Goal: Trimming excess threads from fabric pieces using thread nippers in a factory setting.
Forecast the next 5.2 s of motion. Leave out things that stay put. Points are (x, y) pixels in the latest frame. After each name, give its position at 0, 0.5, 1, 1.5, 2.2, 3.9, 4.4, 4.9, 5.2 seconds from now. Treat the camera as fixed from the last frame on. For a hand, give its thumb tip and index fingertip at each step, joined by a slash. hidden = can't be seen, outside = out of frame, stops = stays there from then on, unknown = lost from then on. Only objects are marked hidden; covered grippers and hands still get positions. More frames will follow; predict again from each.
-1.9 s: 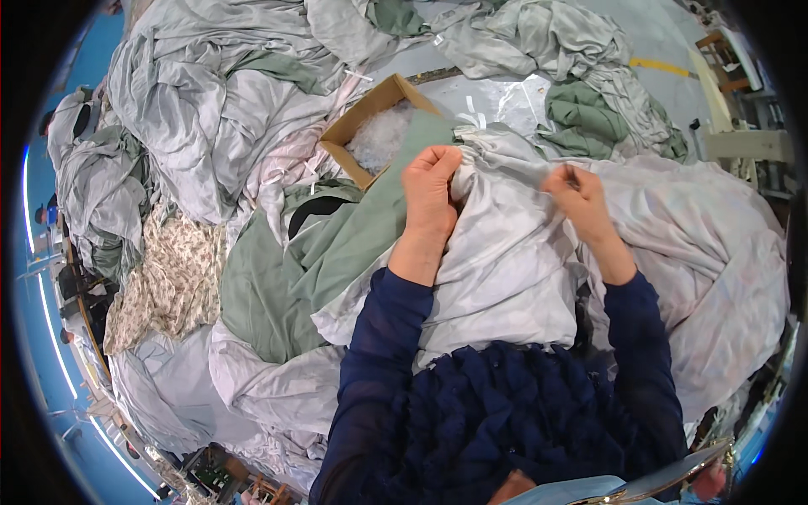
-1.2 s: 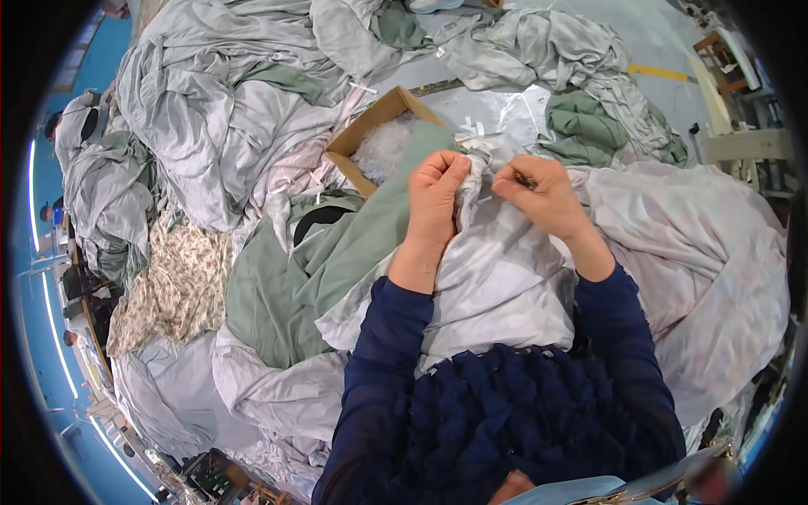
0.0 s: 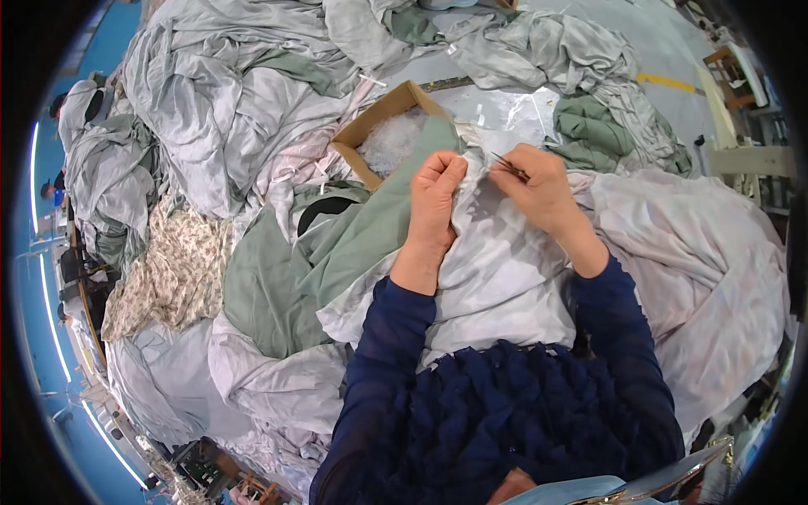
black thread nippers: (511, 168) (504, 152) (574, 166) (513, 180) (521, 183) (528, 176) (524, 174) (505, 103) (451, 65)
green and pale grey fabric cover: (442, 259) (443, 257) (441, 256) (444, 258) (444, 260) (443, 259) (443, 261) (438, 251) (424, 244)
left hand: (461, 161)/(464, 163) (469, 160)/(471, 164) (453, 155)/(457, 159) (473, 167)/(473, 172) (460, 168)/(464, 175) (468, 173)/(468, 179) (469, 173)/(469, 178) (451, 147)/(446, 137) (451, 107)/(441, 83)
right hand: (499, 172)/(502, 160) (484, 166)/(486, 173) (558, 170)/(564, 169) (496, 178)/(500, 181) (510, 189)/(521, 191) (504, 193)/(503, 193) (499, 185)/(499, 186) (487, 98)/(469, 115) (432, 59)/(407, 78)

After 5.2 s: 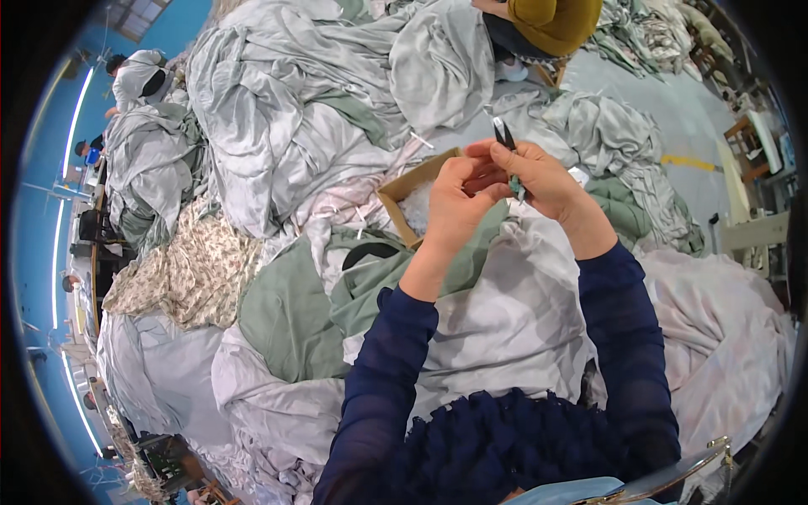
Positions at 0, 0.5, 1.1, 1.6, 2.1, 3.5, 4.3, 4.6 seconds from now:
black thread nippers: (508, 149) (565, 134) (532, 206) (646, 206) (645, 274) (605, 294) (500, 335) (496, 340)
green and pale grey fabric cover: (452, 303) (452, 303) (461, 309) (497, 316) (470, 342) (448, 328) (428, 337) (429, 342)
left hand: (502, 184)/(495, 162) (371, 129)/(370, 135) (494, 247)/(494, 238) (524, 290)/(531, 271) (457, 331)/(453, 323) (433, 375)/(441, 371) (463, 336)/(473, 349) (469, 349)/(479, 359)
right hand: (494, 142)/(469, 153) (551, 120)/(535, 118) (524, 228)/(521, 216) (619, 225)/(635, 222) (622, 281)/(637, 282) (601, 294)/(605, 289) (490, 346)/(494, 332) (485, 350)/(493, 340)

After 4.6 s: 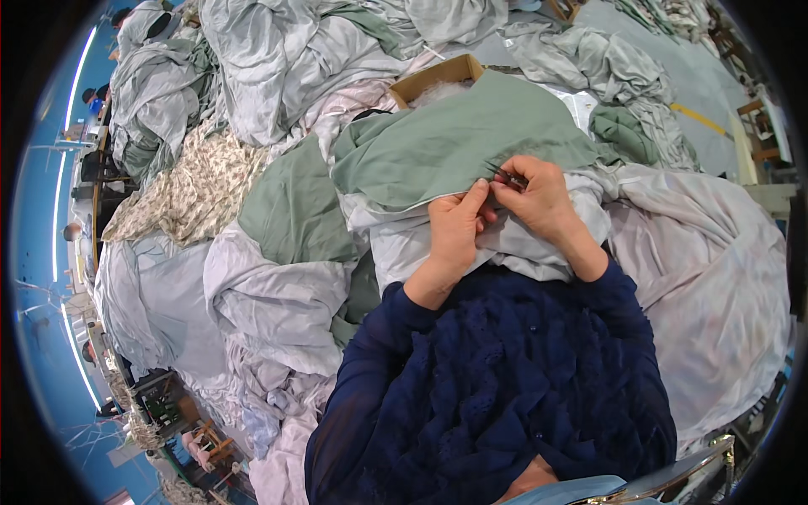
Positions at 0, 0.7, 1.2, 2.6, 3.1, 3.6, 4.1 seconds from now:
black thread nippers: (508, 177) (546, 187) (526, 178) (518, 185) (559, 176) (572, 157) (638, 135)
green and pale grey fabric cover: (436, 189) (434, 189) (438, 184) (437, 179) (440, 178) (465, 177) (472, 173)
left hand: (479, 180)/(490, 195) (481, 181)/(492, 192) (494, 201)/(494, 197) (497, 188)/(498, 186) (496, 186)/(497, 186) (449, 171)/(448, 167) (383, 165)/(382, 161)
right hand: (496, 187)/(504, 178) (529, 190)/(529, 182) (517, 182)/(517, 166) (514, 191)/(517, 174) (546, 175)/(547, 157) (572, 166)/(574, 148) (619, 144)/(624, 141)

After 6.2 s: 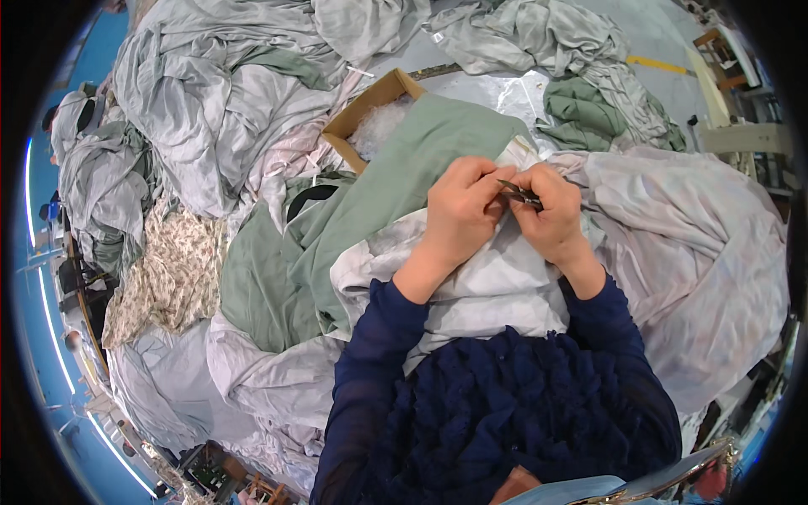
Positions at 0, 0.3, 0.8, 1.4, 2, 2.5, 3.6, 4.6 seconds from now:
black thread nippers: (521, 194) (523, 212) (510, 200) (497, 206) (496, 206) (543, 170) (505, 185) (584, 88)
green and pale grey fabric cover: (410, 227) (411, 230) (404, 233) (402, 237) (404, 239) (426, 237) (421, 208) (474, 222)
left hand: (496, 195)/(506, 176) (486, 187)/(486, 182) (475, 201)/(470, 202) (481, 208)/(475, 209) (486, 212)/(482, 210) (384, 124)/(379, 130) (377, 97)/(368, 85) (497, 136)/(497, 131)
right hand: (513, 190)/(518, 188) (506, 210)/(513, 201) (515, 214)/(517, 186) (513, 218)/(506, 199) (517, 218)/(509, 201) (539, 177)/(544, 153) (488, 184)/(496, 166) (556, 92)/(560, 96)

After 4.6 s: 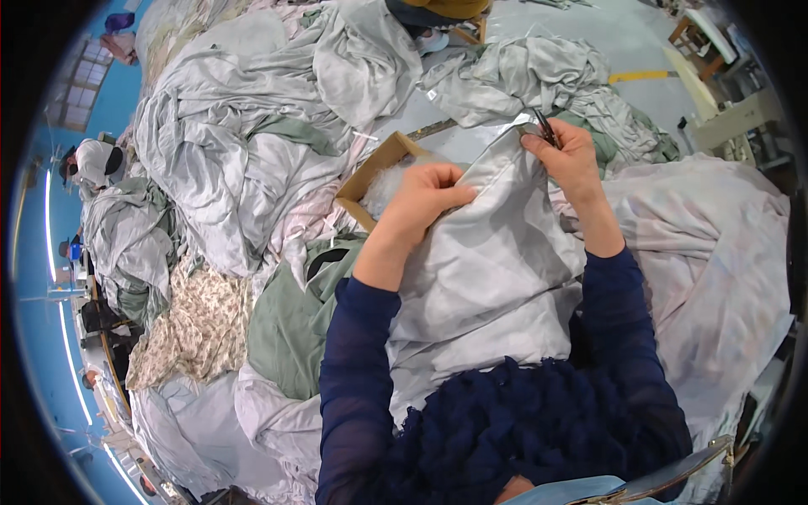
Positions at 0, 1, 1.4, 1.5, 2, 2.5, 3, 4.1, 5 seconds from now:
black thread nippers: (547, 130) (583, 169) (577, 168) (575, 168) (577, 172) (480, 214) (470, 234) (464, 237) (453, 242)
green and pale grey fabric cover: (454, 271) (440, 289) (432, 289) (430, 290) (419, 295) (416, 290) (410, 288) stops
left hand: (473, 192)/(474, 187) (447, 254)/(444, 248) (433, 255)/(428, 251) (427, 256)/(423, 253) (425, 256)/(425, 253) (445, 232)/(447, 238) (433, 231)/(441, 235) stops
right hand: (522, 141)/(527, 143) (562, 172)/(567, 173) (558, 171)/(562, 173) (557, 172)/(560, 173) (560, 170)/(562, 170) (480, 224)/(471, 207) (470, 241)/(462, 225) (466, 246)/(458, 229) (459, 248)/(452, 234)

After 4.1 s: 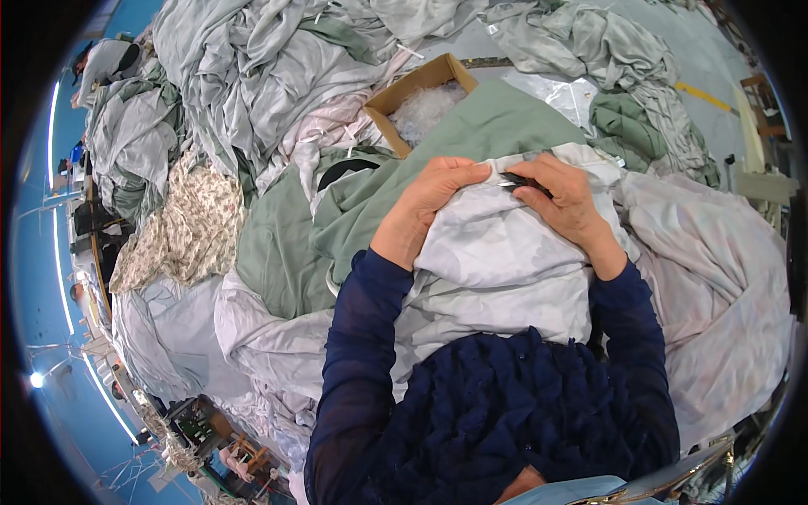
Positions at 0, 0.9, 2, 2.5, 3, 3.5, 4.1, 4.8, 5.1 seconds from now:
black thread nippers: (521, 183) (508, 184) (513, 183) (512, 184) (510, 184) (504, 186) (503, 186) (523, 185) (573, 171)
right hand: (520, 193)/(518, 172) (512, 193)/(511, 175) (520, 192)/(515, 173) (519, 192)/(514, 173) (516, 193)/(511, 174) (515, 193)/(510, 177) (513, 193)/(508, 178) (507, 190)/(509, 175) (548, 177)/(551, 178)

